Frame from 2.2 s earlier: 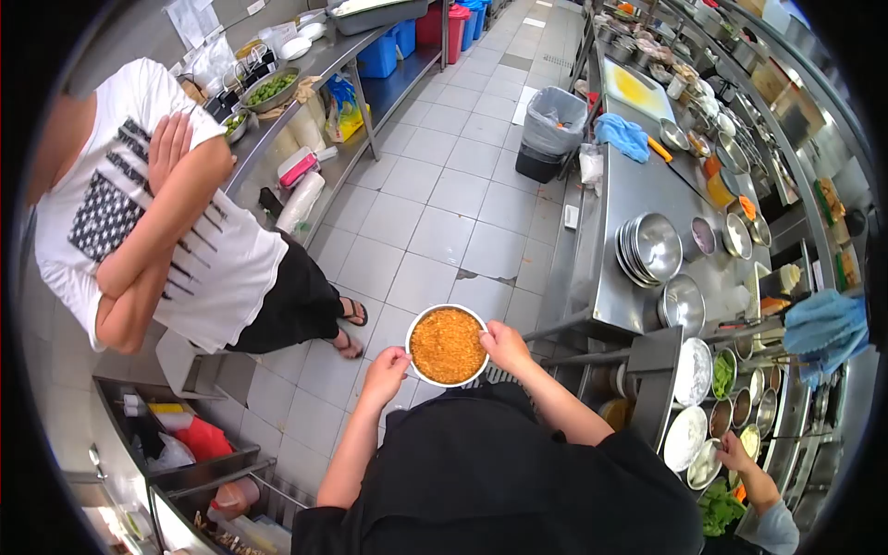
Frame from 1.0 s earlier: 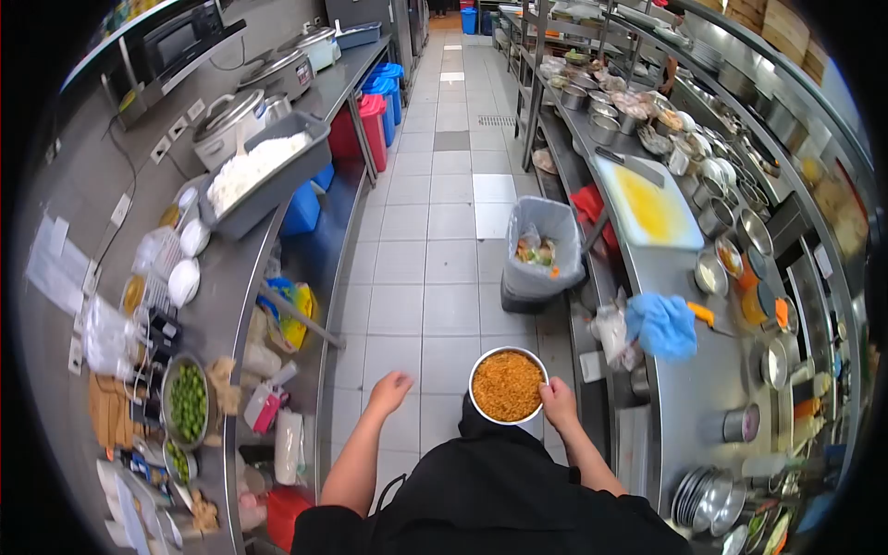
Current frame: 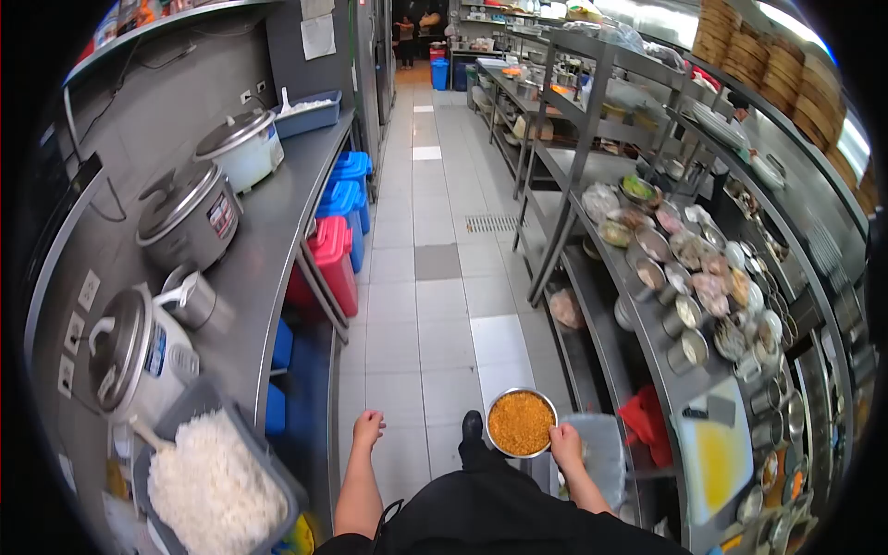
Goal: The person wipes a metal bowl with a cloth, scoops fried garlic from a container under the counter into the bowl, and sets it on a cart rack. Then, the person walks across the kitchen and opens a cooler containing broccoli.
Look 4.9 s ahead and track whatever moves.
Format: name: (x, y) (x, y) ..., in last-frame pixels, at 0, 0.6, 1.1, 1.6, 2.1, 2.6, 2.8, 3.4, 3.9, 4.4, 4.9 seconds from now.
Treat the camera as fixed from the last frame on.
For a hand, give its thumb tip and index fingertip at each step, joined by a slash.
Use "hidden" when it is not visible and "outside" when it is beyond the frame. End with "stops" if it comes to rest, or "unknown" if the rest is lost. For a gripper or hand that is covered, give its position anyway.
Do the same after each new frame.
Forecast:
metal bowl of fried garlic: (522, 423) (468, 233) (462, 176) (462, 127) (478, 116) (507, 116) (521, 114) (598, 117) (624, 163) (623, 146) (618, 128)
left hand: (379, 415)/(380, 416) (379, 356)/(376, 368) (381, 164)/(379, 168) (397, 178)/(393, 180) (429, 119)/(427, 121) (470, 129)/(467, 131) (492, 118)/(489, 120) (548, 98)/(549, 101) (567, 112)/(566, 115) stops
right hand: (551, 422)/(555, 432) (489, 225)/(493, 234) (478, 172)/(479, 178) (475, 126)/(476, 131) (484, 117)/(482, 121) (510, 120)/(507, 123) (524, 117)/(520, 120) (591, 115)/(592, 119) (621, 161)/(621, 167) (619, 145)/(619, 149) (594, 123)/(594, 126)

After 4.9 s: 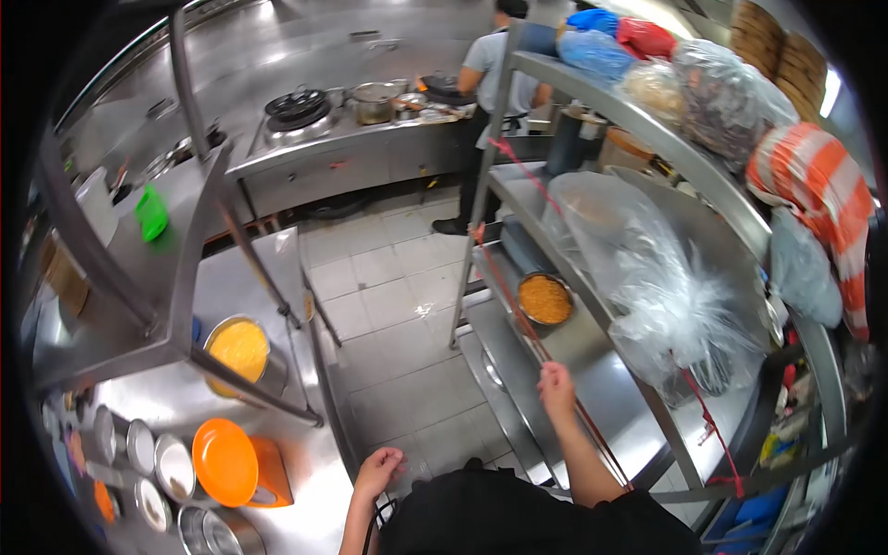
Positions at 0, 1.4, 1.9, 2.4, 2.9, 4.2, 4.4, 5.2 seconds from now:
large knotted clear plastic bag: (655, 284) (643, 303) (631, 293) (637, 288) stops
left hand: (399, 449)/(403, 450) (621, 287)/(620, 287) (579, 256)/(582, 246) (527, 413)/(534, 390) (409, 476)/(404, 468) (338, 502)/(318, 499) (340, 505)/(322, 501) (339, 509)/(322, 505)
right hand: (547, 366)/(545, 367) (664, 337)/(674, 347) (692, 343)/(700, 328) (559, 409)/(553, 400) (514, 453)/(516, 453) (528, 488)/(531, 491) (530, 511)/(532, 514) (522, 512)/(524, 514)

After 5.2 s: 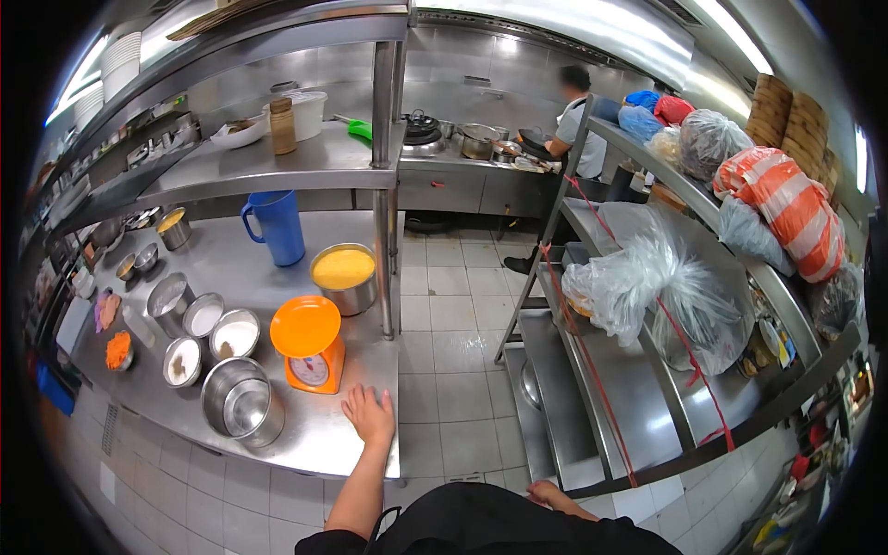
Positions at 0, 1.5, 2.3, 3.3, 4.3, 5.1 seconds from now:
left hand: (386, 392)/(371, 387) (386, 391)/(373, 386) outside outside unknown
right hand: (525, 486)/(526, 490) (524, 488)/(525, 493) (478, 480)/(477, 477) (243, 497)/(256, 499) (125, 436)/(129, 439) (74, 393)/(75, 395)

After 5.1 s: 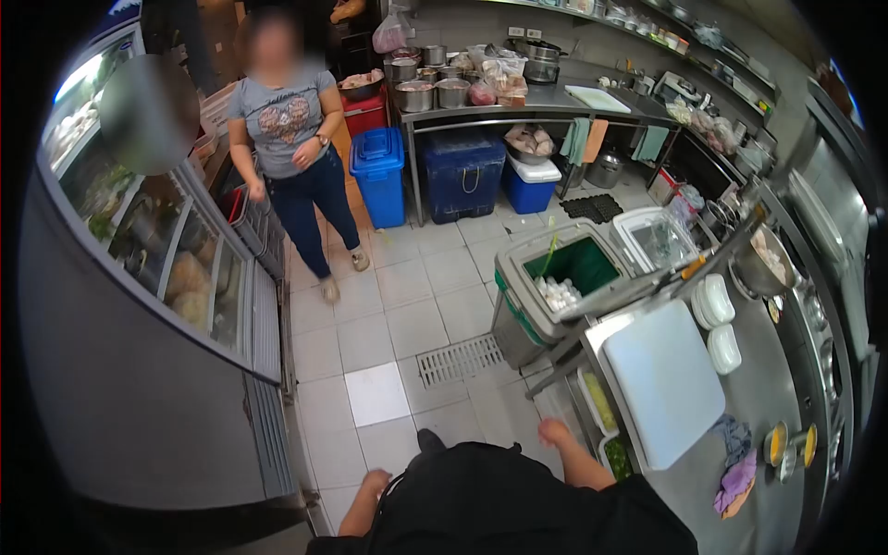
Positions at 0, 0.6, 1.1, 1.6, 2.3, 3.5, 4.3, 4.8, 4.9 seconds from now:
wide metal basin of bagged raw meat: (361, 85) (361, 85) (361, 85) (361, 85) (361, 82) (378, 120) hidden hidden hidden
left hand: (394, 472)/(388, 480) (399, 318)/(394, 327) (378, 301)/(376, 309) (352, 232)/(353, 238) (318, 120)/(320, 125) (362, 108)/(368, 108) (358, 120)/(362, 123) (346, 96)/(345, 98) (347, 96)/(345, 98)
right hand: (537, 424)/(538, 430) (488, 274)/(487, 277) (399, 180)/(398, 185) (367, 121)/(366, 125) (372, 78)/(374, 83) (373, 125)/(379, 126) (418, 123)/(423, 124) (369, 84)/(374, 83) (371, 84)/(378, 84)

